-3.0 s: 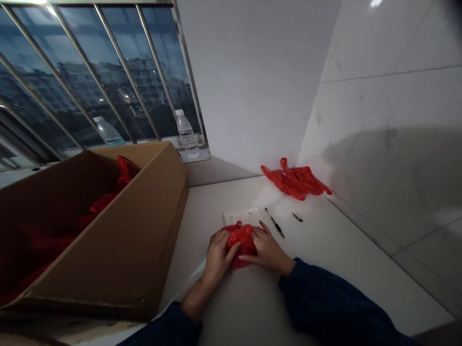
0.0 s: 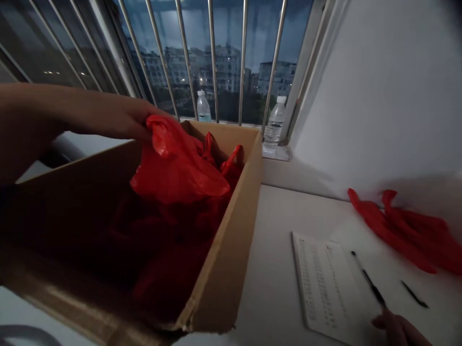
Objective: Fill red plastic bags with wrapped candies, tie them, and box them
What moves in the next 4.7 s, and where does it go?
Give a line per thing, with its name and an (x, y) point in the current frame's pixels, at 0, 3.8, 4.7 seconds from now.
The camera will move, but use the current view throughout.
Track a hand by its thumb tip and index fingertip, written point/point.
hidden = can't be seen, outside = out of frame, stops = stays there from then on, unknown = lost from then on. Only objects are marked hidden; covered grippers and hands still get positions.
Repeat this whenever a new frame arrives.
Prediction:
red plastic bag with loop handles: (390, 235) (378, 212) (331, 256)

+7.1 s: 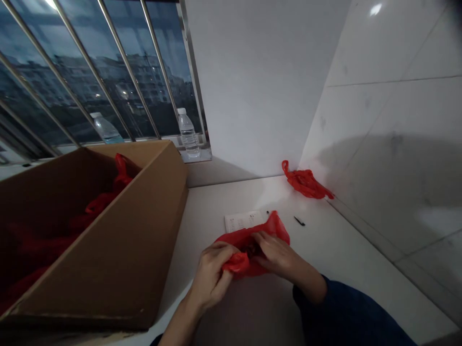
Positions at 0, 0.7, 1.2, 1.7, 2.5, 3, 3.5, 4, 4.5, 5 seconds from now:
red plastic bag with loop handles: (251, 245) (248, 244) (247, 241) (249, 236) (250, 237) (252, 236) (248, 239) (249, 238) stops
dark red shiny wrapped candy: hidden hidden hidden hidden hidden hidden (257, 226) (245, 242) (246, 241) (241, 240)
left hand: (233, 264)/(241, 268) (218, 256)/(227, 228) (226, 255)/(225, 229) (224, 254)/(223, 223) (223, 249)/(226, 222) (225, 249)/(229, 222) (230, 246)/(231, 230) (238, 246)/(236, 255) (240, 246)/(241, 254) (233, 243)/(236, 255)
right hand: (255, 256)/(250, 247) (261, 253)/(257, 217) (263, 246)/(259, 219) (250, 241)/(245, 236) (255, 235)/(252, 231) (266, 242)/(264, 233) (264, 225)/(265, 230) (252, 237)/(250, 239) (249, 232)/(248, 234) (251, 236)/(240, 240)

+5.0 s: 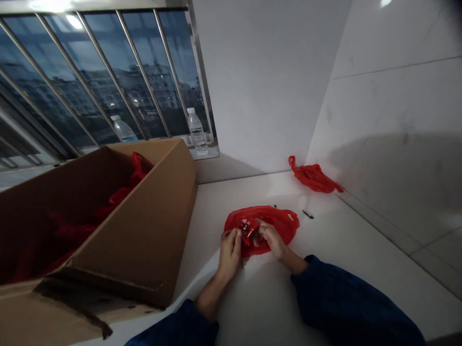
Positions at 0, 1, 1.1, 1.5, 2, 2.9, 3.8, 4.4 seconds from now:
dark red shiny wrapped candy: (248, 229) (246, 234) (246, 235) (249, 233) (258, 227) hidden hidden hidden
left hand: (241, 231)/(243, 243) (241, 230)/(240, 242) (241, 230)/(241, 243) (246, 235)/(246, 243) (248, 238)/(252, 242) (253, 240)/(251, 231) (243, 233)/(244, 239) (235, 230)/(237, 239)
right hand: (258, 224)/(247, 229) (244, 239)/(248, 237) (245, 240)/(249, 237) (253, 225)/(256, 234) (263, 219)/(267, 228) (267, 221)/(259, 217) (254, 219)/(250, 228) (254, 223)/(258, 236)

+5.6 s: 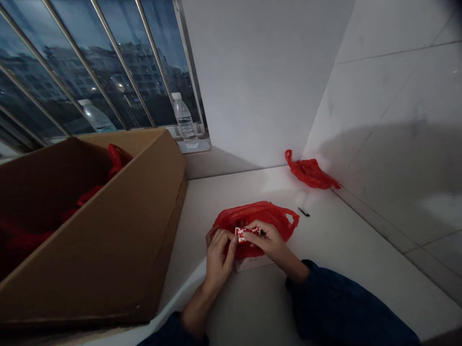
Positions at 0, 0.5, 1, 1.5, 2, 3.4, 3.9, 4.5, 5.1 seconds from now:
left hand: (236, 239)/(237, 247) (235, 238)/(236, 247) (236, 237)/(236, 248) (226, 232)/(229, 243) (225, 234)/(228, 244) (228, 233)/(231, 243) (227, 235)/(229, 244) (224, 241)/(228, 248) (237, 244)/(237, 246)
right hand: (244, 234)/(243, 234) (246, 229)/(247, 235) (247, 227)/(252, 239) (249, 229)/(251, 236) (250, 230)/(252, 238) (250, 233)/(253, 241) (250, 233)/(253, 241) (250, 232)/(253, 240) (248, 230)/(243, 223)

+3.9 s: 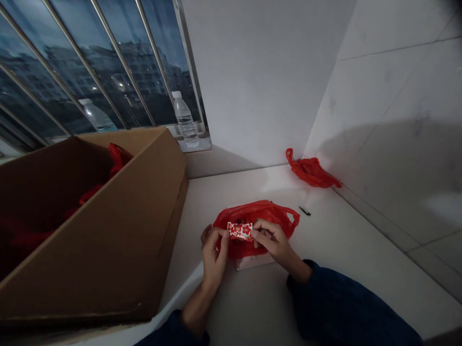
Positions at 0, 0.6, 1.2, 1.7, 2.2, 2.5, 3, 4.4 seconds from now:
red and white patterned candy: (240, 231) (239, 233) (241, 231) (251, 230) (246, 232) (246, 233) (246, 234) hidden
left hand: (227, 233)/(230, 243) (225, 240)/(229, 247) (238, 242)/(238, 244) (231, 237)/(234, 230) (234, 237)/(235, 244) (234, 238)/(236, 234) (234, 239)/(237, 237) (239, 242)/(239, 237)
right hand: (251, 232)/(254, 240) (251, 231)/(254, 239) (248, 228)/(243, 222) (252, 225)/(243, 221) (245, 238)/(242, 229) (245, 238)/(241, 231) (246, 237)/(243, 232) (259, 231)/(257, 227)

